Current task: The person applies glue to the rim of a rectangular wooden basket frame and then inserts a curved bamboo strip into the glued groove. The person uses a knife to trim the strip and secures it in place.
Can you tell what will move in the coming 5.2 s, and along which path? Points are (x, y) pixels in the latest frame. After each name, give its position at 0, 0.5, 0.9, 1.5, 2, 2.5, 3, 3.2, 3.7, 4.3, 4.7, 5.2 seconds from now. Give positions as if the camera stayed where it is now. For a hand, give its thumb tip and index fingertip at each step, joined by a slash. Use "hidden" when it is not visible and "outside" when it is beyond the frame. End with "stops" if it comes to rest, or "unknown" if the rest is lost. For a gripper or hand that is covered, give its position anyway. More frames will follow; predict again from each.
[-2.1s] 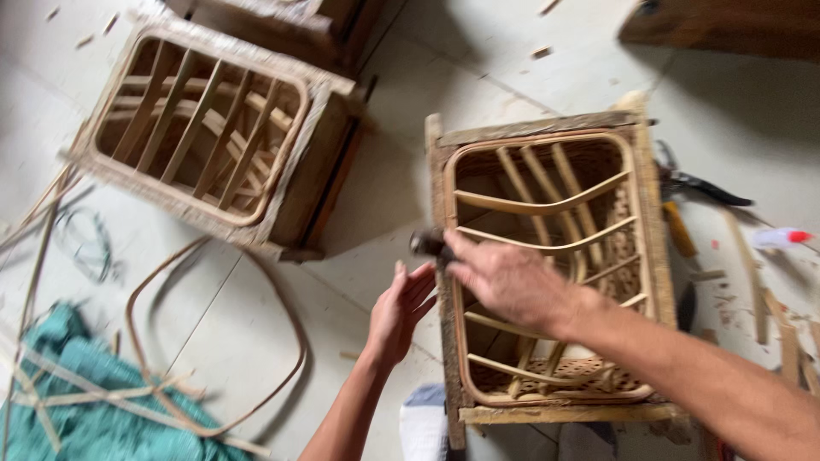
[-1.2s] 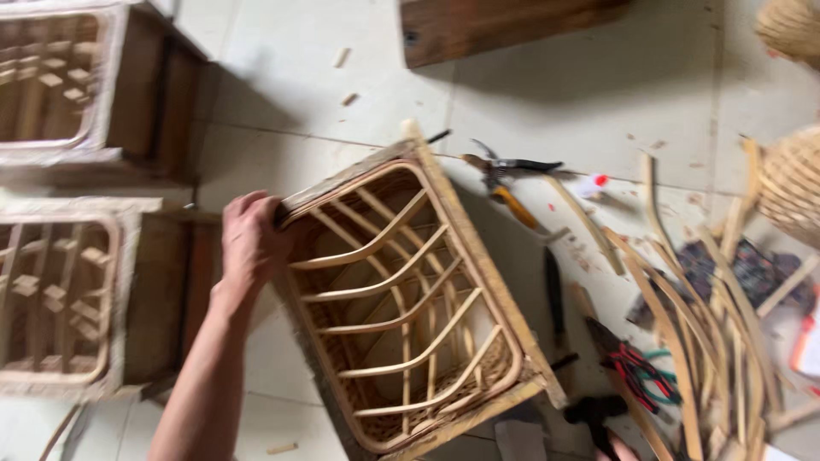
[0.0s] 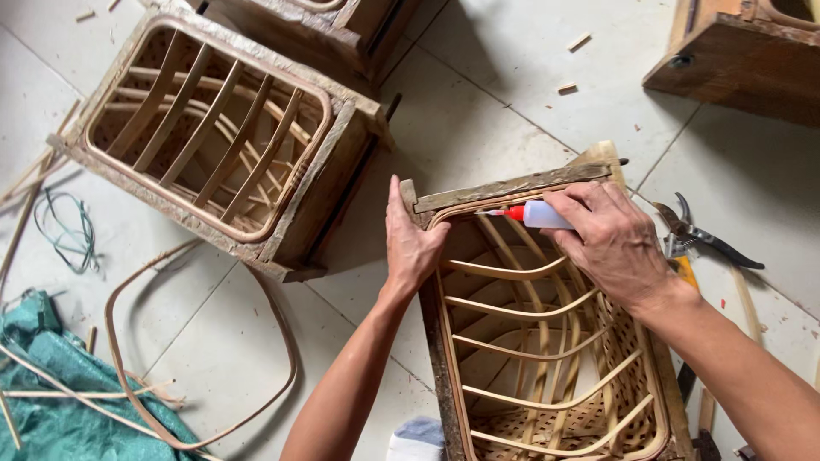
glue bottle with red cap: (541, 214) (507, 212) (501, 210) (524, 206) (543, 205) (565, 204) (597, 196) (601, 194) (629, 192) (643, 281) (639, 276) (647, 316)
right hand: (551, 234)/(551, 195) (526, 227)/(520, 195) (521, 218)/(515, 192) (538, 214)/(538, 190) (559, 214)/(558, 188) (577, 211)/(580, 191) (605, 208)/(606, 184) (610, 202)/(612, 181) (637, 204)/(642, 181) (650, 290)/(638, 298) (644, 278)/(636, 295) (652, 321)/(643, 333)

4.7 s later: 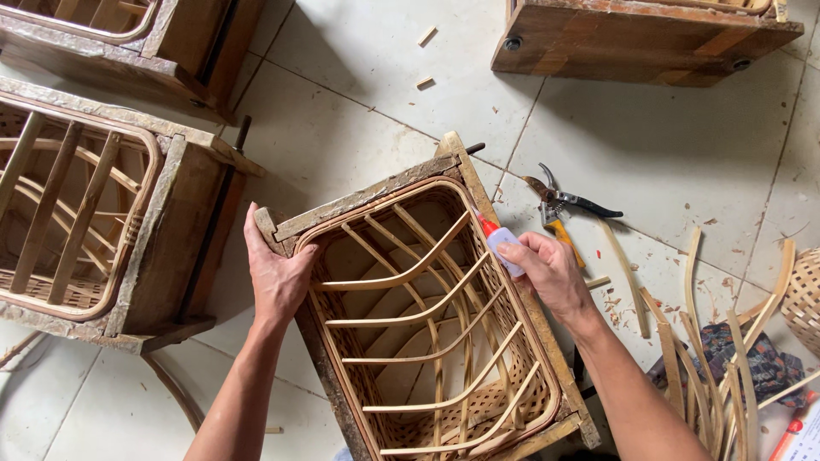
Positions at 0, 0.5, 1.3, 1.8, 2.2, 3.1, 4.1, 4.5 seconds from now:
woven basket in wooden mold frame: (425, 314) (422, 312) (419, 321) (410, 315) (408, 312) (416, 290) (416, 288) (434, 287)
glue bottle with red cap: (504, 247) (519, 283) (549, 340) (550, 361) (581, 419) outside (569, 444) (541, 445)
left hand: (312, 245)/(250, 202) (312, 244)/(249, 201) (311, 242)/(248, 198) (304, 243)/(241, 199) (304, 241)/(241, 196) (321, 208)/(265, 158) (350, 444)/(329, 387) (359, 439)/(338, 381)
right hand: (508, 249)/(509, 265) (523, 286)/(522, 297) (551, 350)/(552, 357) (551, 367)/(551, 378) (581, 424)/(581, 431) outside outside/(582, 434) outside/(553, 431)

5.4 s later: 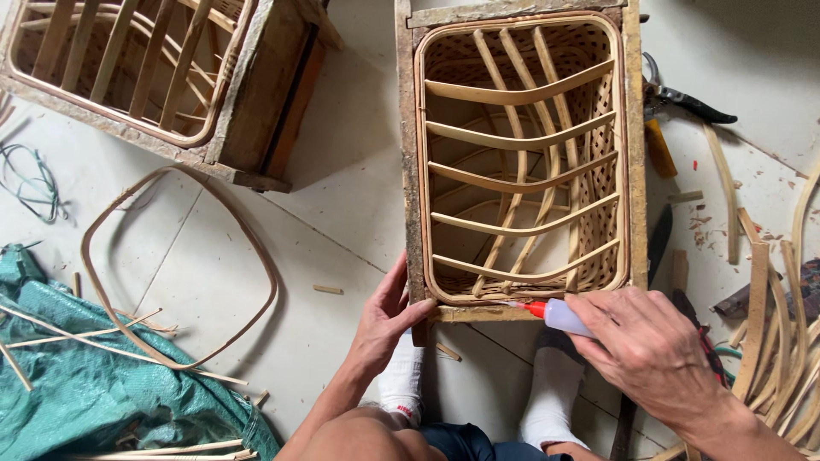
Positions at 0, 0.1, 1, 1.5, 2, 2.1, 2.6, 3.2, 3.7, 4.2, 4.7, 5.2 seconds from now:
woven basket in wooden mold frame: (521, 160) (521, 159) (521, 158) (523, 166) (526, 162) (525, 163) (524, 164) (524, 167) (526, 173) (533, 172) (539, 178) (544, 175)
glue bottle with red cap: (561, 316) (554, 314) (525, 321) (471, 245) (440, 242) (437, 238) (435, 191) (439, 141) (445, 81) (436, 70) (443, 20) (444, 15)
right hand: (577, 340)/(576, 297) (571, 338)/(566, 295) (541, 343)/(529, 297) (506, 231)/(469, 217) (465, 232)/(431, 218) (459, 222)/(428, 212) (459, 178)/(428, 171) (462, 118)/(430, 117) (462, 59)/(435, 51) (451, 50)/(425, 41) outside outside

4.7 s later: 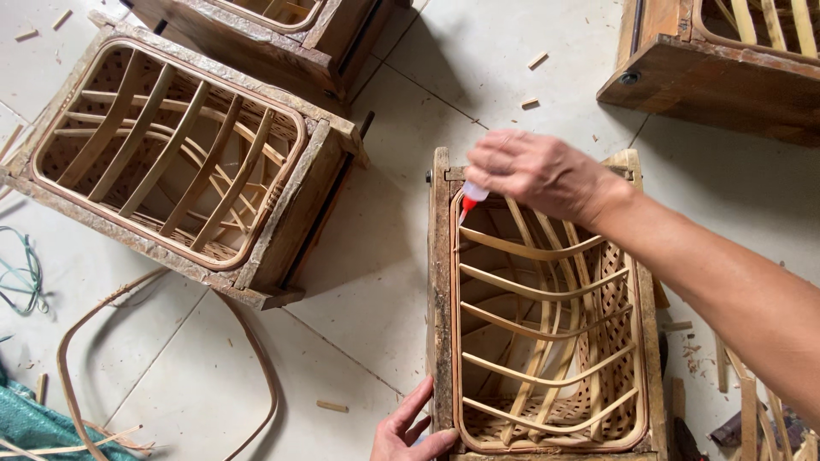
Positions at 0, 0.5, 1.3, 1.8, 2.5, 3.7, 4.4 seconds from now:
woven basket in wooden mold frame: (546, 314) (549, 311) (545, 318) (544, 320) (533, 320) (513, 324) (510, 319)
glue bottle with red cap: (475, 191) (476, 186) (542, 195) (536, 190) (601, 195) (665, 231) (653, 280)
left hand: (447, 432)/(429, 377) (450, 432)/(431, 373) (453, 434)/(432, 375) (448, 430)/(430, 374) (445, 428)/(430, 371) (440, 422)/(429, 367) (430, 420)/(421, 366)
right hand: (492, 172)/(469, 169) (492, 165)/(471, 163) (549, 215)/(553, 182) (551, 201)/(552, 177) (610, 212)/(612, 183) (664, 248)/(680, 223) (669, 282)/(647, 292)

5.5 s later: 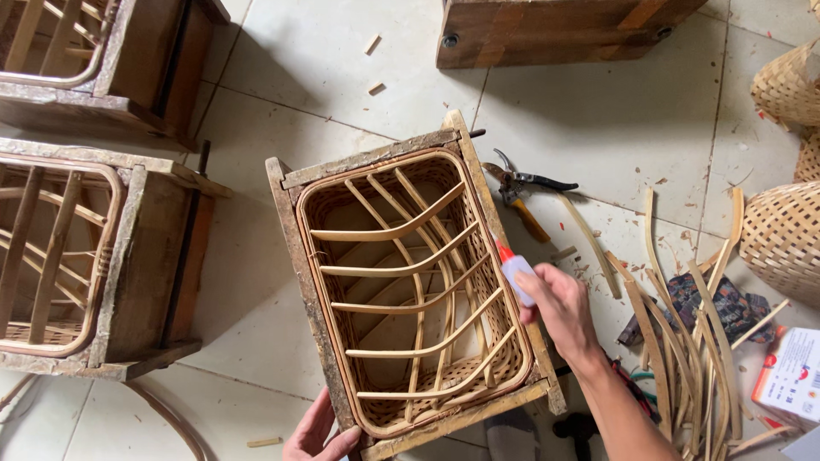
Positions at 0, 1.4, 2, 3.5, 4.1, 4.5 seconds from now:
woven basket in wooden mold frame: (413, 288) (404, 287) (395, 274) stops
glue bottle with red cap: (518, 277) (554, 394) (575, 408) (533, 397) (505, 399) (485, 406)
left hand: (353, 430)/(334, 385) (350, 437)/(328, 389) (364, 453)/(324, 399) (361, 440)/(334, 389) stops
right hand: (525, 277)/(521, 287) (555, 395)/(553, 403) (570, 433)/(578, 389) (550, 418)/(537, 378) (527, 418)/(508, 379) (508, 423)/(487, 385)

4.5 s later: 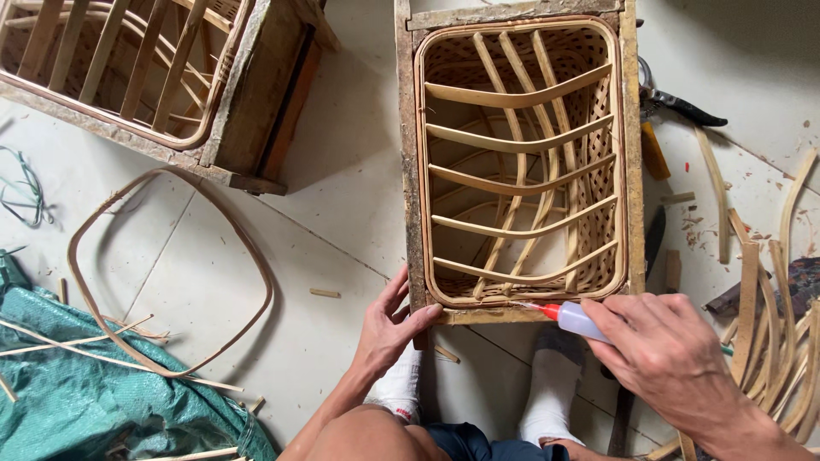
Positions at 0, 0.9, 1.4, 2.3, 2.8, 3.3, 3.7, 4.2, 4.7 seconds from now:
woven basket in wooden mold frame: (519, 166) (518, 160) (518, 159) (515, 171) (508, 173) (504, 170) (505, 173) stops
glue bottle with red cap: (578, 320) (533, 320) (546, 282) (408, 213) (411, 163) (444, 85) (428, 90) (445, 28) (441, 18)
left hand: (435, 310)/(412, 260) (434, 310)/(409, 256) (445, 338)/(398, 256) (393, 286)/(373, 250) (380, 281)/(369, 252) (378, 273)/(366, 246) stops
right hand: (596, 344)/(590, 299) (547, 344)/(538, 296) (560, 307)/(548, 257) (429, 200)/(399, 187) (435, 147)/(406, 137) (462, 62)/(431, 61) (448, 62)/(426, 59) outside outside

